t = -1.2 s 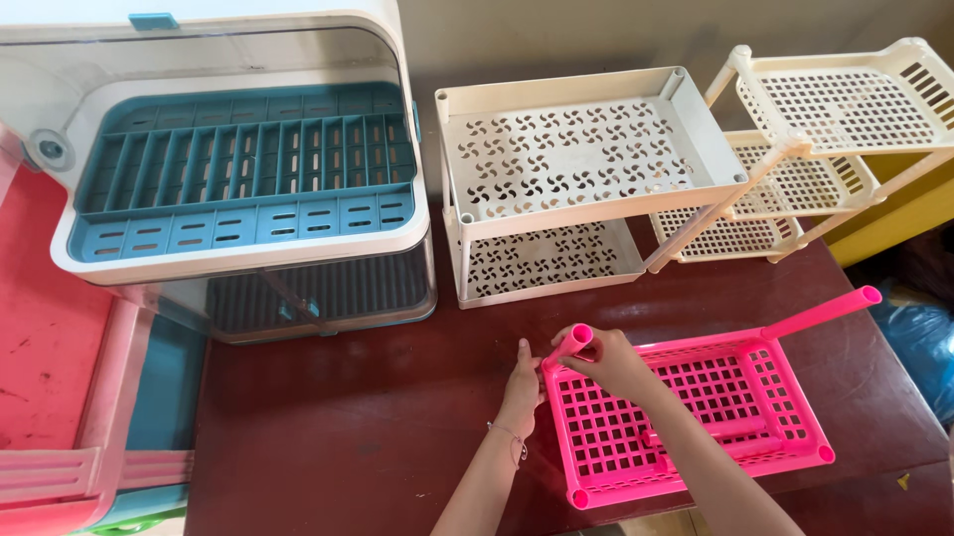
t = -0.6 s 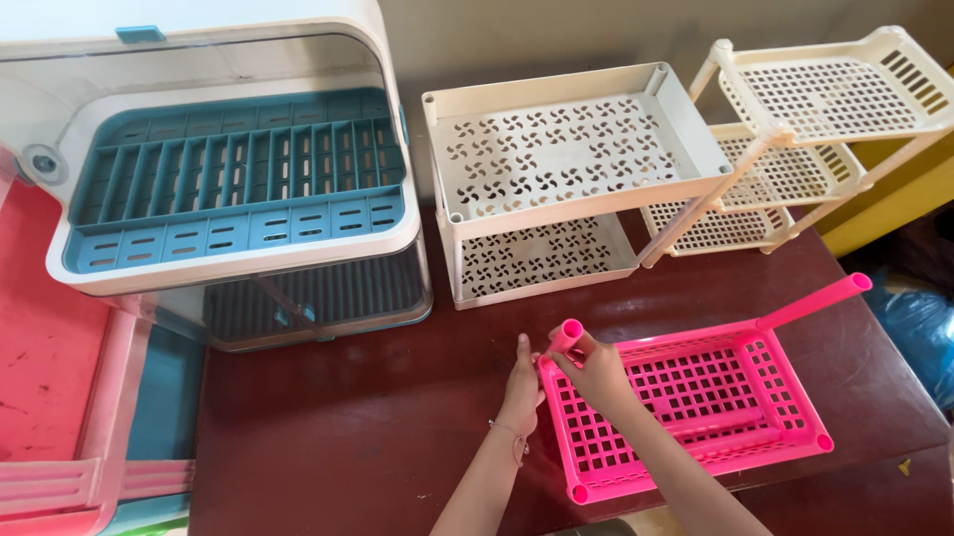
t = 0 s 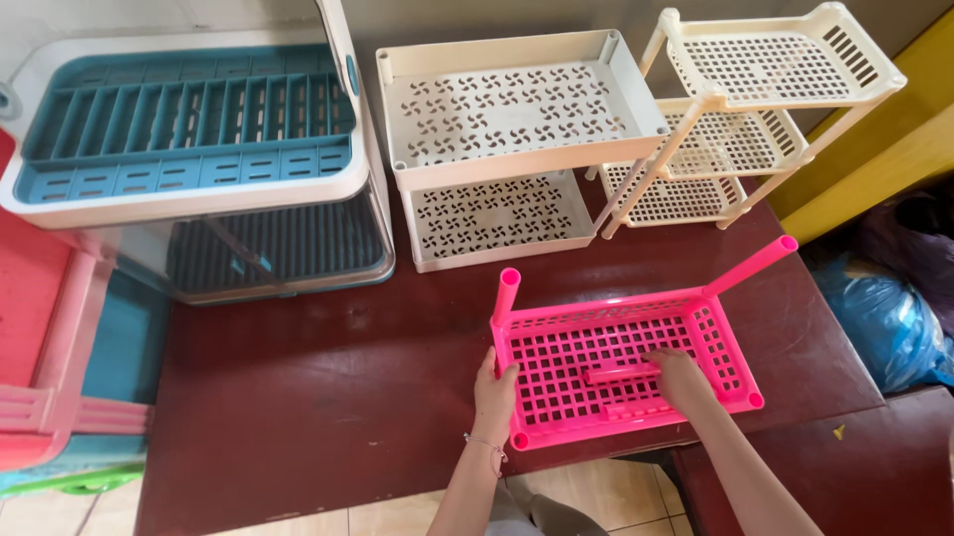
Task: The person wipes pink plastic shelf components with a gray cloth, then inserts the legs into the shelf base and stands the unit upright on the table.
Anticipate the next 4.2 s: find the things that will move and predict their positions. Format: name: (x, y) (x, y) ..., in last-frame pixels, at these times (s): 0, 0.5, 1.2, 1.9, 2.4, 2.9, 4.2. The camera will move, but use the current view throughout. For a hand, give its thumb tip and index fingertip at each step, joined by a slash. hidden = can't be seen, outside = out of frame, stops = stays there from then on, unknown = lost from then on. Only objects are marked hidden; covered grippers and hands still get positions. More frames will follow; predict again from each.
pink plastic tube leg: (629, 372) (633, 375) (600, 388) (563, 418) (548, 432) (536, 438) (534, 444)
left hand: (514, 365)/(499, 345) (513, 402)/(503, 374) (518, 422)/(506, 387) (517, 430)/(523, 415) (519, 430)/(524, 414) (518, 431)/(524, 418) (517, 421)/(520, 418)
right hand: (660, 372)/(641, 350) (661, 379)/(653, 359) (577, 406)/(569, 390) (544, 434)/(537, 417) (538, 444)/(530, 431) (529, 449)/(522, 435) (531, 454)/(521, 419)

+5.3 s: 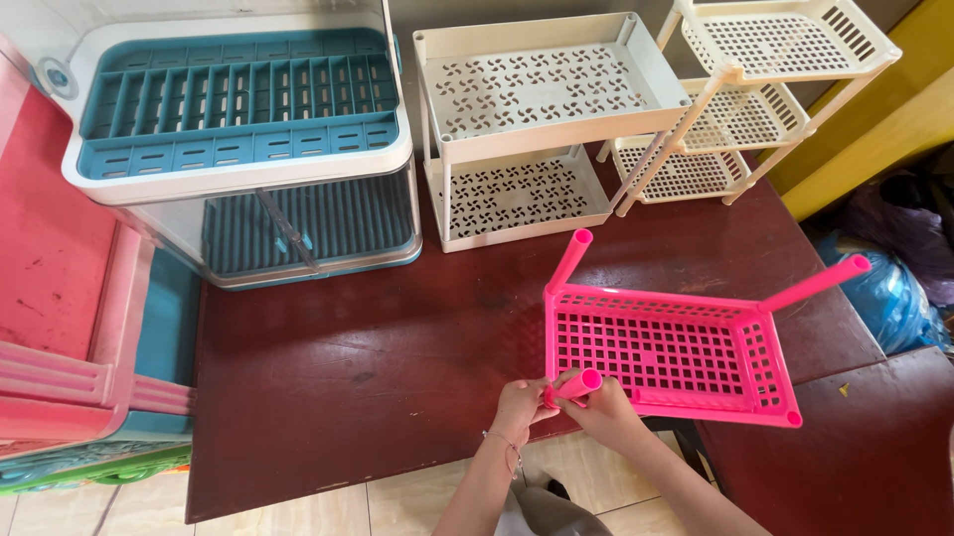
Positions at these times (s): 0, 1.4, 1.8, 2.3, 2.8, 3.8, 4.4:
pink perforated shelf base: (665, 356) (546, 310) (543, 315) stops
pink plastic tube leg: (574, 387) (441, 378) stops
pink plastic tube leg: (689, 398) (689, 398) (689, 398) (577, 360) (588, 354) (767, 310) (767, 312)
left hand: (545, 380)/(549, 386) (438, 375)/(447, 372) (497, 410)/(463, 401) (541, 381)/(535, 363) (543, 378)/(534, 368) (607, 371)/(600, 355) (614, 365)/(605, 356)
right hand: (561, 404)/(555, 393) (560, 393)/(546, 357) (574, 367)/(570, 355) (583, 340)/(575, 320) (595, 346)/(588, 337) (682, 334)/(683, 318) (678, 345)/(669, 332)

